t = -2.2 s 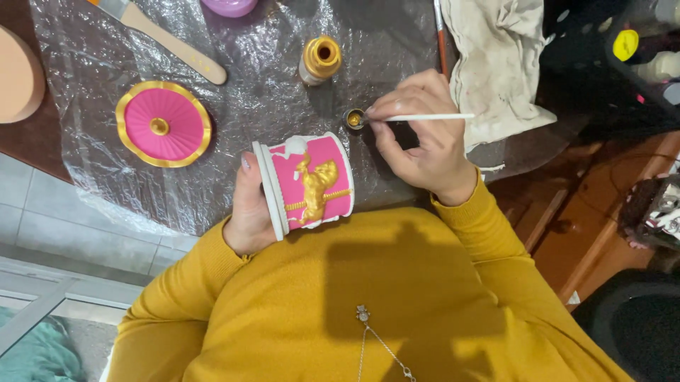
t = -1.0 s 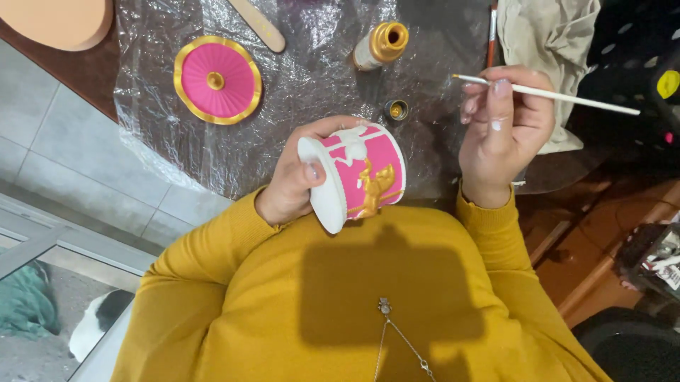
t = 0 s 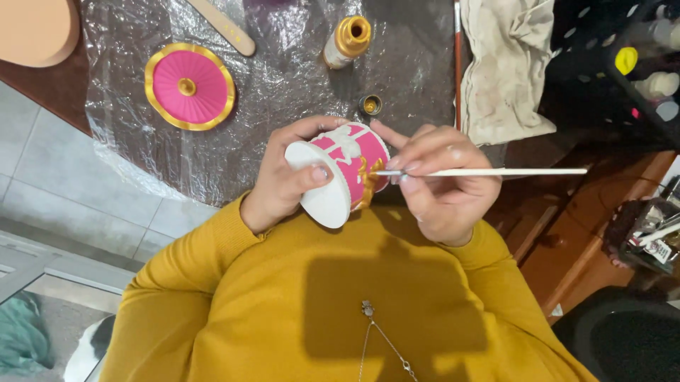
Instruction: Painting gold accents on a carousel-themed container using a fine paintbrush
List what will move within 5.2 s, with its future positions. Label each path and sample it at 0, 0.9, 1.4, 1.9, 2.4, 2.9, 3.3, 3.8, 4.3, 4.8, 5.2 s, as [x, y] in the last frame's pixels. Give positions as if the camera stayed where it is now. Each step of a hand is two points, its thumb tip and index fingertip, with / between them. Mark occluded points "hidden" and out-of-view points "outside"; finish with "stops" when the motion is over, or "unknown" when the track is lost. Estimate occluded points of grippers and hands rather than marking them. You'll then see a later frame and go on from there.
pink and white carousel container: [338, 172] [340, 176] [340, 177] [339, 177] [340, 178] [341, 178] [339, 178] [339, 178] [340, 179] [339, 177] [340, 200]
fine white-handled paintbrush: [480, 172] [471, 194] [469, 194] [469, 194] [472, 193] [472, 191] [471, 192] [471, 194] [471, 196] [481, 187] [485, 155]
left hand: [327, 172]/[345, 127] [339, 189]/[342, 129] [340, 189]/[341, 129] [339, 190]/[340, 129] [342, 192]/[343, 131] [343, 192]/[342, 130] [342, 192]/[343, 131] [342, 191]/[344, 130] [341, 191]/[343, 131] [337, 186]/[342, 129] [328, 154]/[364, 171]
right hand: [408, 170]/[410, 171] [397, 191]/[399, 190] [394, 191]/[396, 189] [394, 191]/[395, 191] [393, 194]/[395, 192] [394, 189]/[395, 190] [393, 193]/[395, 193] [392, 193]/[395, 194] [391, 194]/[395, 194] [401, 185]/[404, 190] [405, 159]/[407, 158]

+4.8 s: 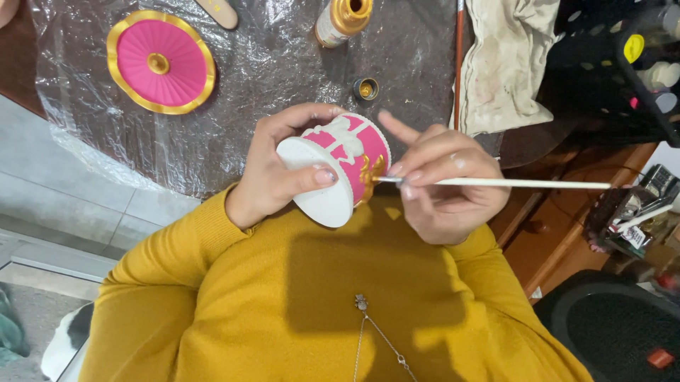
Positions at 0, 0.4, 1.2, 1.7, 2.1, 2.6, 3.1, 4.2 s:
pink and white carousel container: [335, 167] [334, 190] [330, 183] stops
fine white-handled paintbrush: [491, 183] [500, 149] [453, 171] [447, 172] stops
left hand: [333, 177]/[338, 115] [322, 142]/[359, 159] [322, 129]/[362, 155] [321, 132]/[362, 156] [320, 133]/[364, 156] [320, 133]/[359, 158] stops
right hand: [404, 179]/[407, 184] [412, 152]/[413, 150] [374, 166]/[390, 174] [367, 169]/[385, 177] stops

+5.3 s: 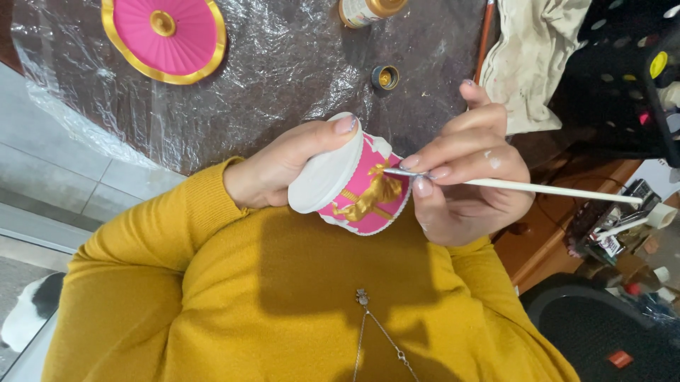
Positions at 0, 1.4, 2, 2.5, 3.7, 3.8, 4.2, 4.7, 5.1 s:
pink and white carousel container: [352, 178] [348, 141] [348, 140] [348, 141] [347, 140] [348, 141] [347, 145] stops
fine white-handled paintbrush: [510, 186] [492, 238] [489, 232] [488, 233] [492, 233] [496, 232] [501, 228] [508, 224] [512, 231]
left hand: [352, 123]/[385, 159] [350, 170]/[340, 85] [353, 167]/[341, 84] [354, 169]/[338, 84] [349, 167]/[335, 83] [348, 165]/[337, 83] [331, 165]/[341, 83] [330, 168]/[343, 85] [328, 158]/[346, 86]
right hand: [423, 171]/[439, 180] [426, 187]/[430, 198] [424, 177]/[432, 190] [424, 175]/[430, 191] [426, 182]/[434, 196] [432, 183]/[443, 196] [431, 187]/[444, 198] [439, 186]/[449, 194] [442, 196]/[452, 204]

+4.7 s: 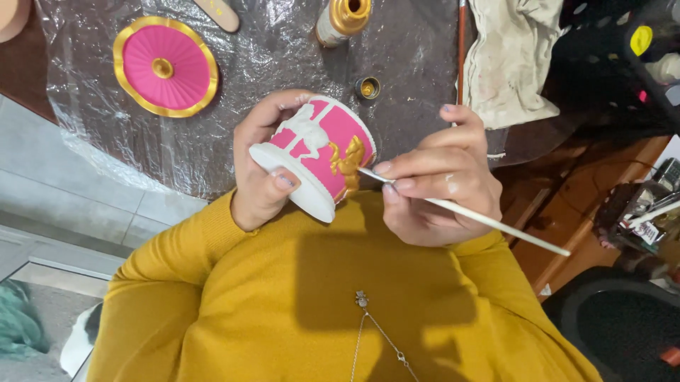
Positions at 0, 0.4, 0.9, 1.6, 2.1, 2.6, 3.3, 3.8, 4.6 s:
pink and white carousel container: [316, 155] [316, 154] [315, 151] [315, 150] [311, 148] [300, 127] [302, 130] [309, 131] [313, 139]
fine white-handled paintbrush: [463, 211] [467, 218] [448, 241] [451, 246] [471, 241] [474, 94] [428, 92] [487, 144] [464, 180]
left hand: [290, 178]/[306, 101] [287, 168]/[310, 102] [297, 174]/[302, 99] [296, 172]/[303, 97] [288, 164]/[301, 99] [259, 132]/[284, 91] [269, 131]/[291, 94] [287, 128]/[303, 97] [305, 146]/[294, 98]
right hand: [394, 183]/[405, 189] [397, 191]/[408, 198] [389, 191]/[389, 204] [390, 199]/[384, 210] [395, 207]/[402, 209] [421, 89]/[405, 89] [392, 88]/[384, 91] [424, 148]/[419, 147] [403, 170]/[389, 167]

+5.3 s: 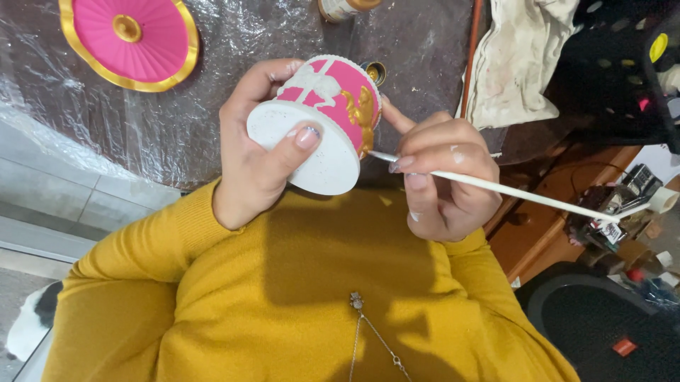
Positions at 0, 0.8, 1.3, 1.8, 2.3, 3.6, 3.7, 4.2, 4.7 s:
fine white-handled paintbrush: [492, 186] [488, 205] [481, 211] [502, 189] [497, 195] [478, 210] stops
right hand: [421, 169]/[401, 165] [415, 185]/[397, 180] [410, 187]/[394, 177] [434, 176]/[416, 164] [420, 178]/[402, 171] [427, 192]/[398, 176] stops

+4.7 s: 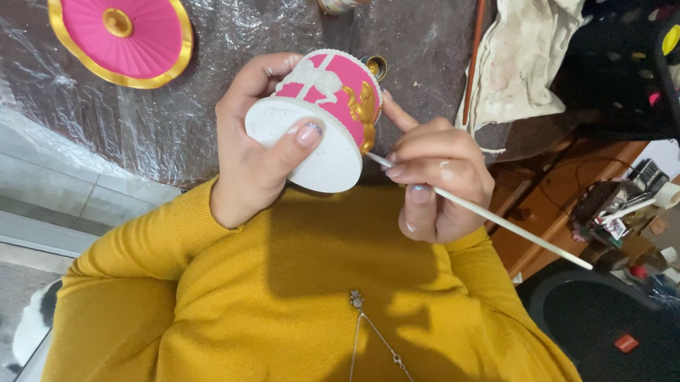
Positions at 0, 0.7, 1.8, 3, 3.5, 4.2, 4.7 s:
pink and white carousel container: [317, 119] [311, 115] [312, 115] [310, 114] [310, 115] [297, 106] [299, 120]
fine white-handled paintbrush: [478, 210] [451, 89] [496, 193] [485, 201] [505, 191] [529, 182] [495, 226]
left hand: [313, 128]/[296, 67] [294, 123]/[295, 68] [302, 121]/[291, 64] [299, 123]/[289, 65] [292, 121]/[294, 66] [233, 87]/[280, 49] [272, 146]/[277, 56]
right hand: [425, 191]/[395, 173] [410, 68]/[396, 68] [405, 172]/[400, 167] [399, 169]/[390, 166] [421, 176]/[420, 171] [469, 166]/[478, 154] [410, 190]/[410, 180]

